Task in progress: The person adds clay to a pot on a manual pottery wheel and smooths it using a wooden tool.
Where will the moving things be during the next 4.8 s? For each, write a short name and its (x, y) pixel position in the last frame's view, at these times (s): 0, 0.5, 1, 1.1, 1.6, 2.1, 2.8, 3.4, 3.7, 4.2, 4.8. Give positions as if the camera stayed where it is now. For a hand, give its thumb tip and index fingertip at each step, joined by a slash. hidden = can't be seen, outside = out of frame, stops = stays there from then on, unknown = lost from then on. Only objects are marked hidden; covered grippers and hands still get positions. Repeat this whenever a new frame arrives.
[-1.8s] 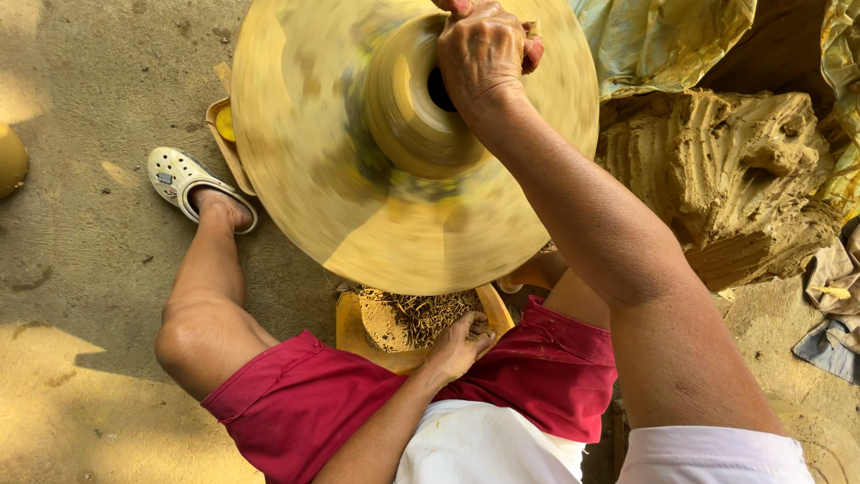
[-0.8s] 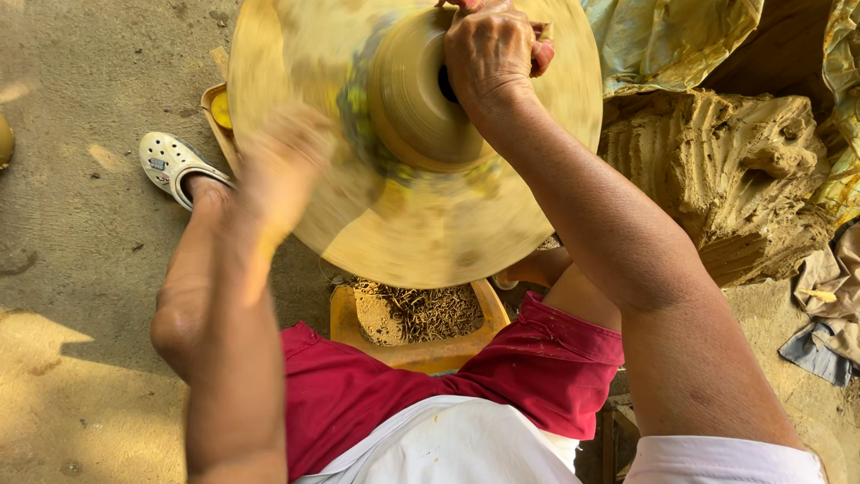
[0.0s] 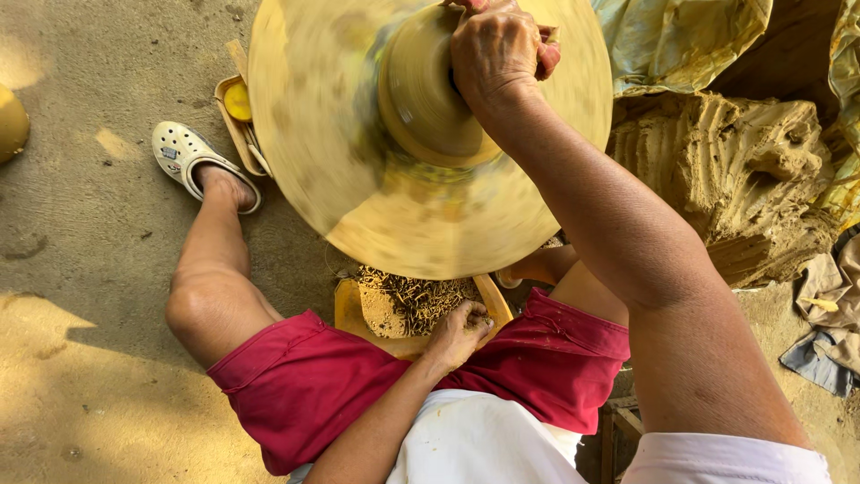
red cloth strip: (546, 55) (550, 54) (546, 62) (544, 62) (550, 69) (547, 64) (553, 61) (553, 66) (555, 53) (695, 195) outside
left hand: (492, 324)/(482, 311) (493, 328)/(483, 316) (495, 331)/(483, 318) (493, 331)/(480, 318) (325, 220)/(329, 208) (496, 324)/(491, 310) (495, 327)/(488, 311) (494, 327)/(487, 310) (493, 327)/(486, 310) (490, 324)/(485, 306) (461, 319)/(454, 299)
right hand: (498, 45)/(503, 32) (497, 46)/(501, 35) (495, 50)/(497, 39) (495, 49)/(497, 38) (496, 49)/(496, 38) (495, 56)/(492, 45) (501, 58)/(496, 46) (506, 61)/(503, 52) (505, 45)/(504, 35) (688, 76)/(689, 61) outside

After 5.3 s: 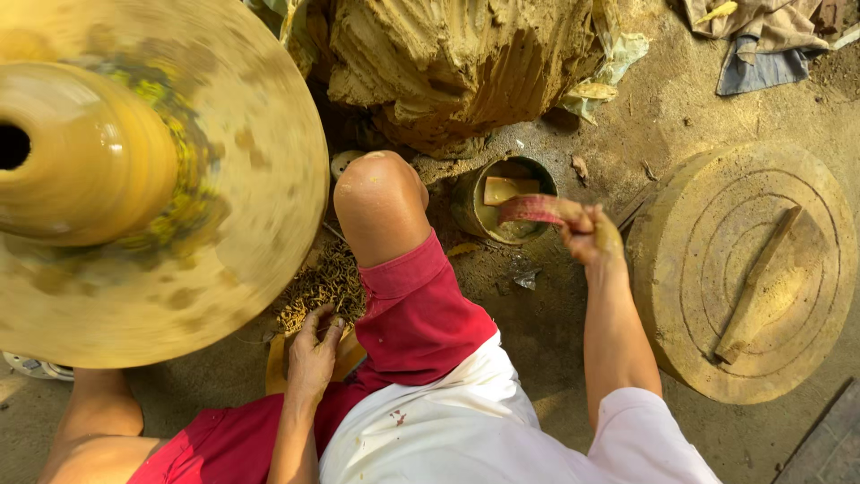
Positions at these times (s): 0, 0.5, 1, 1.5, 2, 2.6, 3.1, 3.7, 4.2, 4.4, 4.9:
round pottery wheel: (128, 175) (128, 175) (128, 175) (128, 175) (130, 147) (87, 174) stops
red cloth strip: (540, 210) (519, 213) (519, 213) (519, 213) hidden hidden hidden hidden hidden hidden hidden
small lump of clay: hidden hidden hidden outside (233, 132) (223, 223) (204, 260) (181, 262) (191, 248) (193, 253) (208, 256)
left hand: (340, 320)/(331, 306) (340, 318)/(332, 302) (337, 314)/(329, 300) (340, 310)/(326, 294) (13, 308)/outside (192, 311)/(121, 347) (228, 258)/(198, 245) (196, 260)/(177, 244) (212, 254)/(189, 236) (211, 268)/(153, 248) (205, 262)/(172, 253)
right hand: (594, 205)/(581, 209) (499, 67)/(488, 28) outside outside (244, 140)/(223, 113) (217, 210)/(216, 195) (225, 257)/(190, 232) (210, 242)/(189, 211) (202, 239)/(187, 228) (206, 241)/(188, 224) (222, 242)/(211, 231)

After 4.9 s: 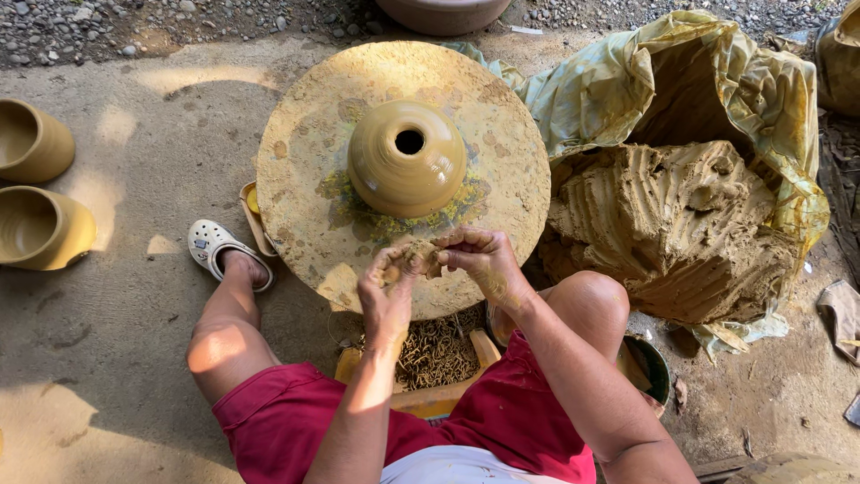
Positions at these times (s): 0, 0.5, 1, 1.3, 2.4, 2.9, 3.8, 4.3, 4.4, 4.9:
small lump of clay: (423, 259) (416, 261) (417, 256) (415, 258) (427, 249) (424, 253) (427, 237) (423, 126) stops
left hand: (419, 262)/(402, 245) (426, 266)/(413, 251) (420, 265)/(414, 248) (418, 256)/(412, 245) (429, 260)/(405, 228) (428, 254)/(403, 217) (433, 254)/(390, 203) (418, 150)/(410, 114) (417, 149)/(406, 112) (416, 159)/(404, 132)
right hand: (441, 256)/(437, 246) (433, 270)/(423, 244) (434, 264)/(432, 244) (432, 266)/(430, 240) (443, 253)/(443, 233) (439, 256)/(436, 238) (444, 245)/(441, 221) (436, 135)/(431, 114) (433, 136)/(429, 113) (429, 144)/(428, 118)

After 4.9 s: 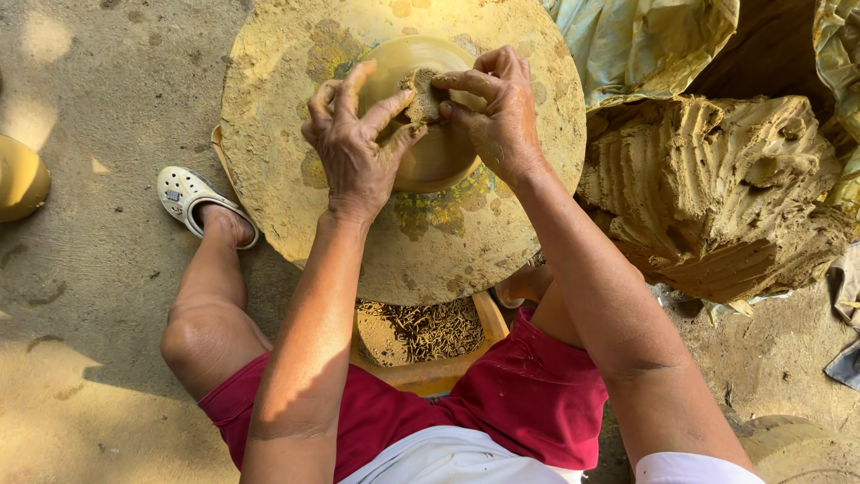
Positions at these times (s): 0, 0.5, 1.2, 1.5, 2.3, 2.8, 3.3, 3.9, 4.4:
small lump of clay: (425, 97) (423, 96) (428, 89) (432, 89) (424, 93) (420, 90) (415, 94) (405, 105) (405, 105)
left hand: (421, 136)/(406, 99) (271, 178)/(216, 158) (303, 234)/(258, 236) (354, 264)/(305, 270) (510, 354)/(486, 309) (507, 354)/(491, 318) (506, 357)/(493, 322) stops
right hand: (439, 114)/(438, 79) (457, 127)/(449, 94) (457, 131)/(460, 128) (450, 148)/(443, 140) (445, 128)/(437, 123) (447, 134)/(438, 107) (436, 152)/(433, 131) (441, 151)/(429, 131) (434, 158)/(429, 121)

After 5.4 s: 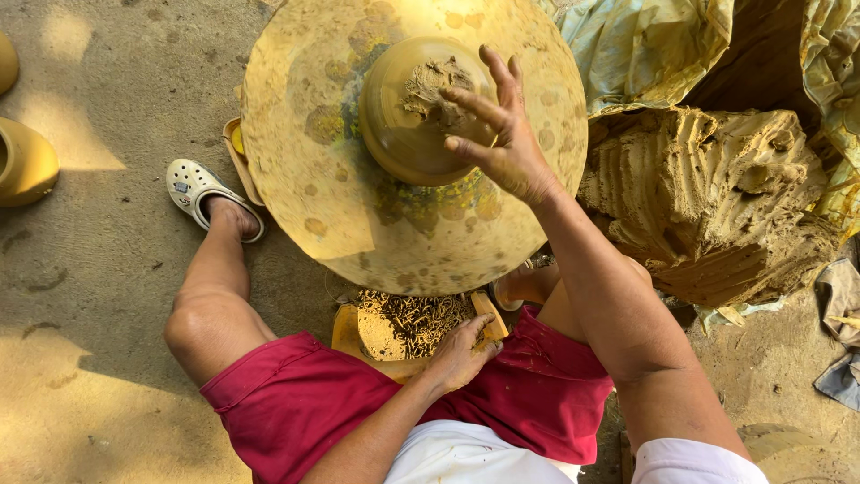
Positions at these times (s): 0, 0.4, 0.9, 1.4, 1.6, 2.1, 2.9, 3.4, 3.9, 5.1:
left hand: (502, 347)/(491, 315) (501, 347)/(491, 316) (504, 350)/(493, 318) (503, 351)/(493, 320) (503, 349)/(493, 319) (504, 351)/(493, 319) (502, 350)/(492, 319) (296, 194)/(232, 194) (382, 267)/(360, 261) (344, 249)/(336, 243)
right hand: (443, 149)/(446, 97) (458, 154)/(465, 111) (456, 168)/(465, 96) (482, 149)/(493, 128) (460, 143)/(477, 84) (442, 143)/(452, 84) (488, 115)/(507, 76) (447, 156)/(448, 96) (423, 149)/(446, 80) (431, 167)/(446, 104)

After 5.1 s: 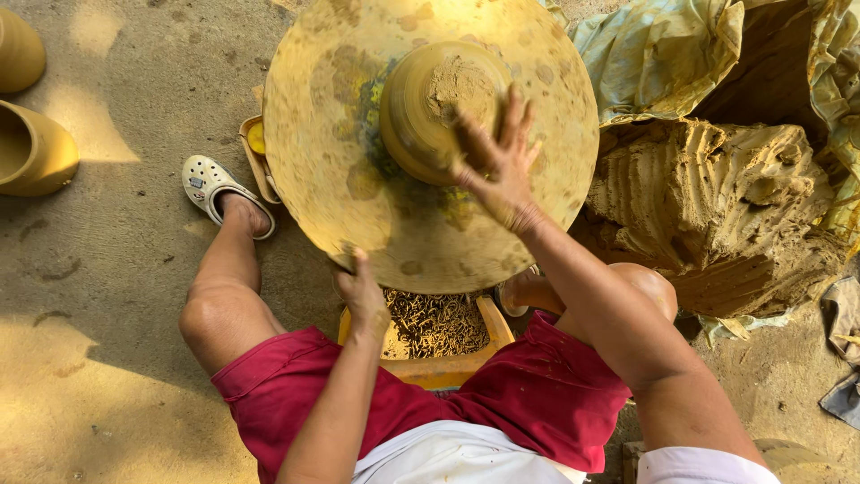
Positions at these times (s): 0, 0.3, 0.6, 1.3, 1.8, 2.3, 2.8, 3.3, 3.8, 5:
flat wooden tool: hidden hidden hidden hidden hidden hidden hidden (664, 333) (664, 333) (615, 377)
left hand: (357, 247)/(348, 241) (356, 255)/(352, 258) (433, 285)/(417, 282) (505, 336)/(481, 299) (504, 344)/(500, 317) (504, 345)/(500, 318) (482, 336)/(480, 311) (459, 330)/(459, 309) (461, 332)/(459, 312) (443, 315)/(444, 301)
right hand: (446, 168)/(462, 108) (448, 159)/(485, 87) (445, 156)/(485, 84) (443, 150)/(481, 79) (428, 172)/(454, 94) (415, 169)/(431, 94) (827, 127)/outside (810, 273)/outside (597, 331)/(601, 328) (591, 393)/(593, 378)

